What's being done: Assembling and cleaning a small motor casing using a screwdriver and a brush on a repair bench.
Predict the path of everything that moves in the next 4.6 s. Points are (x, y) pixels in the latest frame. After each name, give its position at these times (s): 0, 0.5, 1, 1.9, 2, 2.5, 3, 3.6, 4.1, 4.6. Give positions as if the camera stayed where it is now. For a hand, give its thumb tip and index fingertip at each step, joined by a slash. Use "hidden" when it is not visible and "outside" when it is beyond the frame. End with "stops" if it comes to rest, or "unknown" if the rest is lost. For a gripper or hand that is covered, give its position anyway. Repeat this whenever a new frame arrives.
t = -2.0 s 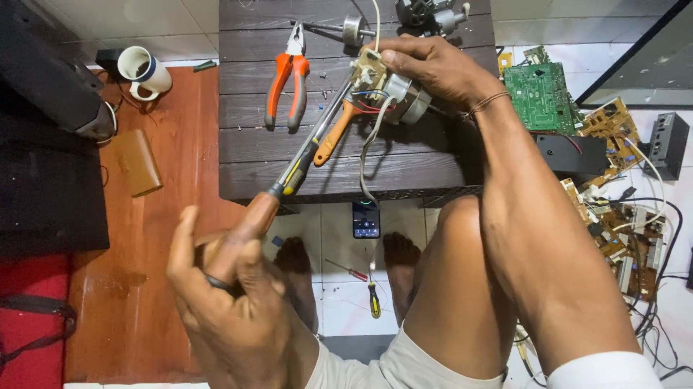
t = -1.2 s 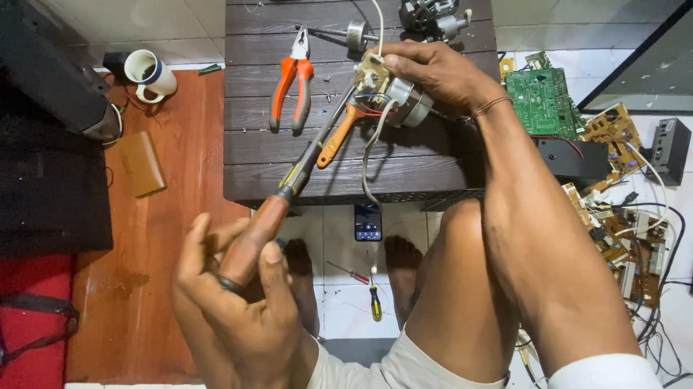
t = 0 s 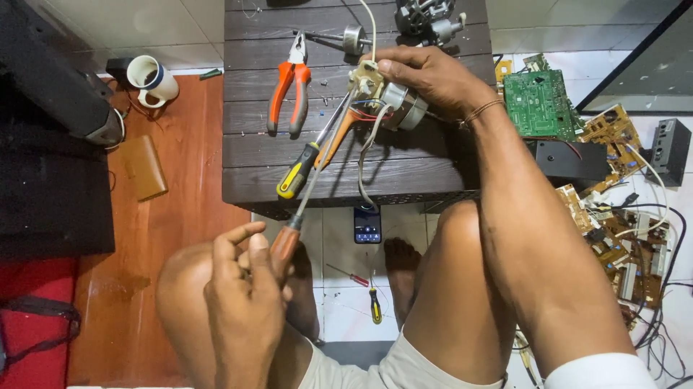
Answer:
long screwdriver with brown handle: (297, 218) (300, 178) (339, 54) (334, 63) (327, 53) (328, 27) (315, 31) (313, 27) (316, 31) (299, 53)
small metal motor with cream gearbox and wires: (400, 106) (401, 103) (402, 103) (405, 102) (405, 103) (408, 101) (403, 110) (386, 104) stops
cream plastic gearbox cover with white cord: (366, 82) (366, 81) (367, 83) (352, 91) (344, 90) (333, 78) (329, 81) (345, 69) (346, 71) (356, 63)
left hand: (259, 244)/(262, 230) (339, 196)/(313, 185) (355, 84)/(323, 81) (332, 97)/(310, 90) (326, 93)/(306, 78) (318, 68)/(299, 53) (314, 74)/(295, 60) (328, 65)/(312, 57) (330, 73)/(313, 58) (319, 94)/(300, 75)
right hand: (381, 71)/(367, 62) (380, 70)/(369, 59) (380, 72)/(368, 63) (382, 70)/(367, 64) (382, 71)/(367, 63) (385, 67)/(370, 59) (386, 85)/(377, 67) (353, 74)/(364, 54) (361, 69)/(361, 66) (370, 55)/(372, 57)

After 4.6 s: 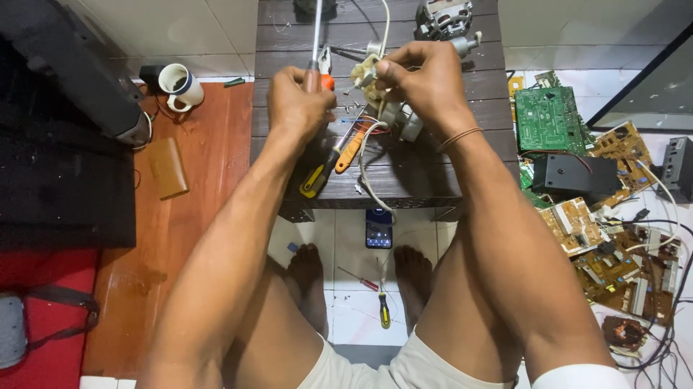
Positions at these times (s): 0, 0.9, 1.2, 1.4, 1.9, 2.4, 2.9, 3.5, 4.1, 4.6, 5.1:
long screwdriver with brown handle: (314, 65) (242, 85) (246, 103) (260, 116) (278, 120) (290, 168) stops
orange-handled brush: (355, 142) (355, 142) (355, 142) (355, 142) (355, 142) (355, 142) (363, 126) (306, 79) (303, 77) (306, 69) (323, 66)
cream plastic gearbox cover with white cord: (366, 73) (382, 53) (393, 43) (396, 36) (392, 40) (391, 41) (390, 43) (391, 43) (382, 52) (377, 59) (375, 58)
left hand: (330, 101)/(313, 82) (260, 101)/(244, 101) (262, 122)/(250, 124) (276, 129)/(262, 127) (302, 136)/(284, 122) (323, 124)/(323, 124) (351, 142)/(341, 136) (297, 59)/(286, 69) (305, 38)/(303, 58) (264, 39)/(298, 62) (328, 40)/(327, 65)
right hand: (379, 67)/(381, 69) (408, 50)/(403, 51) (423, 38)/(409, 35) (428, 28)/(409, 31) (417, 30)/(403, 28) (416, 31)/(403, 33) (414, 36)/(401, 36) (414, 38)/(400, 36) (405, 61)/(385, 37) (400, 64)/(375, 40) (379, 72)/(363, 54)

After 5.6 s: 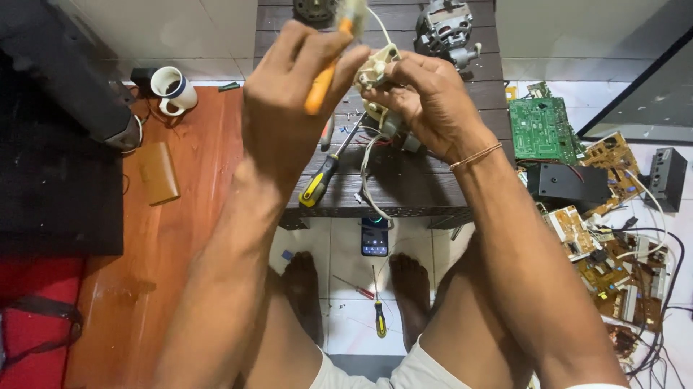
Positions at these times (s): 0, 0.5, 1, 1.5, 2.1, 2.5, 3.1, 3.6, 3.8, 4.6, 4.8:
orange-handled brush: (336, 52) (345, 64) (333, 76) (311, 64) (323, 78) (322, 78) (311, 61) (314, 66) (336, 73) (335, 109) (336, 106)
cream plastic gearbox cover with white cord: (378, 66) (393, 55) (384, 63) (384, 72) (384, 80) (382, 81) (379, 81) (385, 58) (392, 52) (374, 52) (370, 55)
left hand: (363, 49)/(348, 37) (356, 62)/(353, 50) (343, 69)/(330, 76) (323, 47)/(315, 59) (331, 68)/(325, 75) (329, 65)/(323, 78) (321, 50)/(313, 57) (322, 51)/(322, 61) (345, 61)/(342, 67) (340, 78)/(328, 107) (346, 78)/(333, 103)
right hand: (391, 69)/(377, 66) (401, 56)/(388, 52) (396, 68)/(383, 58) (395, 77)/(379, 48) (399, 98)/(381, 40) (399, 100)/(377, 38) (398, 99)/(371, 37) (404, 54)/(378, 32) (405, 51)/(388, 41) (408, 51)/(387, 46) (392, 79)/(372, 43)

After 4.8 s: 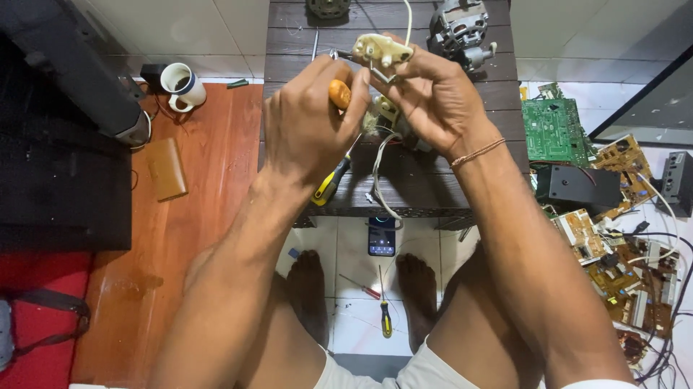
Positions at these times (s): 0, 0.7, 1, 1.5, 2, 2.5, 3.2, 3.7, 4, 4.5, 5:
orange-handled brush: (349, 102) (351, 96) (354, 94) (349, 94) (353, 94) (323, 66) (326, 54) (334, 47) (364, 63) (367, 73) (364, 59)
cream plastic gearbox cover with white cord: (382, 52) (362, 51) (360, 53) (354, 54) (361, 51) (403, 29) (388, 34) (396, 28) (396, 23) (396, 32) (400, 31)
left hand: (360, 74)/(345, 100) (359, 72)/(361, 96) (362, 76)/(354, 100) (353, 74)/(354, 96) (361, 75)/(355, 95) (328, 39)/(325, 65) (342, 41)/(345, 34) (339, 34)/(343, 25) (381, 50)/(384, 42) (381, 60)/(382, 58) (379, 47)/(376, 48)
right hand: (405, 76)/(384, 40) (395, 50)/(373, 47) (394, 50)/(374, 48) (379, 57)/(368, 57) (372, 62)/(365, 62) (432, 37)/(409, 47) (411, 45)/(388, 43) (419, 40)/(395, 37) (422, 39)/(401, 35) (418, 44)/(401, 32) (417, 43)/(399, 35)

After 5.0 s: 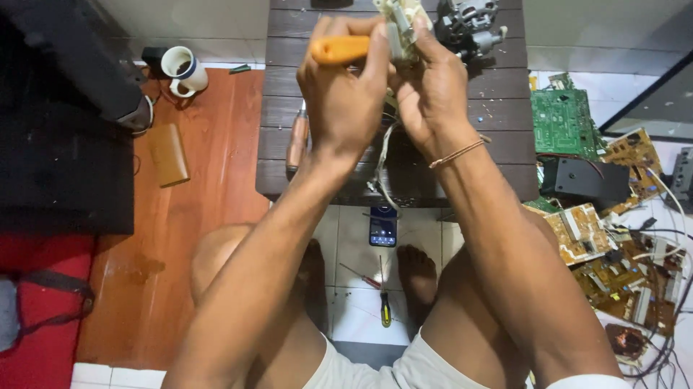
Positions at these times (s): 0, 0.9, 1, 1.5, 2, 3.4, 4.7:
orange-handled brush: (366, 45) (375, 56) (350, 42) (353, 34) (308, 21) (340, 56) (330, 44)
cream plastic gearbox cover with white cord: (404, 16) (404, 17) (408, 15) (404, 19) (395, 15) (383, 22) (408, 22)
left hand: (381, 33)/(379, 33) (391, 44)/(387, 51) (366, 27)/(369, 27) (368, 20)/(365, 24) (314, 3)/(315, 5) (359, 43)/(355, 47) (334, 31)/(339, 23)
right hand: (422, 29)/(403, 21) (419, 37)/(396, 18) (425, 33)/(405, 29) (422, 37)/(401, 28) (414, 37)/(393, 26) (402, 53)/(389, 44) (422, 43)/(405, 39)

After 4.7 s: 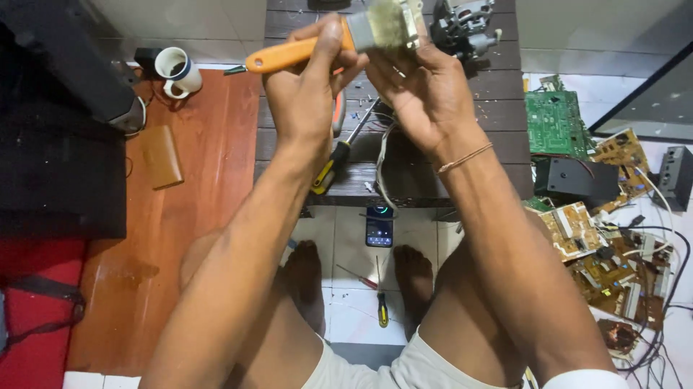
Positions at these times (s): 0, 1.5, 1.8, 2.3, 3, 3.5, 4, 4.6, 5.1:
orange-handled brush: (328, 44) (365, 71) (378, 79) (354, 45) (363, 56) (372, 51) (375, 54) (370, 54) (359, 46)
cream plastic gearbox cover with white cord: (406, 24) (398, 26) (403, 25) (392, 48) (393, 60) (395, 64) (389, 59) (388, 60) (395, 49)
left hand: (333, 32)/(338, 24) (382, 62)/(379, 64) (395, 76)/(390, 77) (369, 39)/(366, 26) (376, 48)/(372, 45) (384, 46)/(386, 36) (384, 52)/(383, 35) (381, 50)/(377, 45) (376, 37)/(372, 33)
right hand: (419, 44)/(403, 40) (419, 42)/(392, 31) (421, 39)/(396, 29) (392, 46)/(381, 53) (395, 57)/(388, 65) (393, 59)/(385, 58) (391, 56)/(380, 49) (398, 62)/(383, 50) (400, 47)/(383, 46)

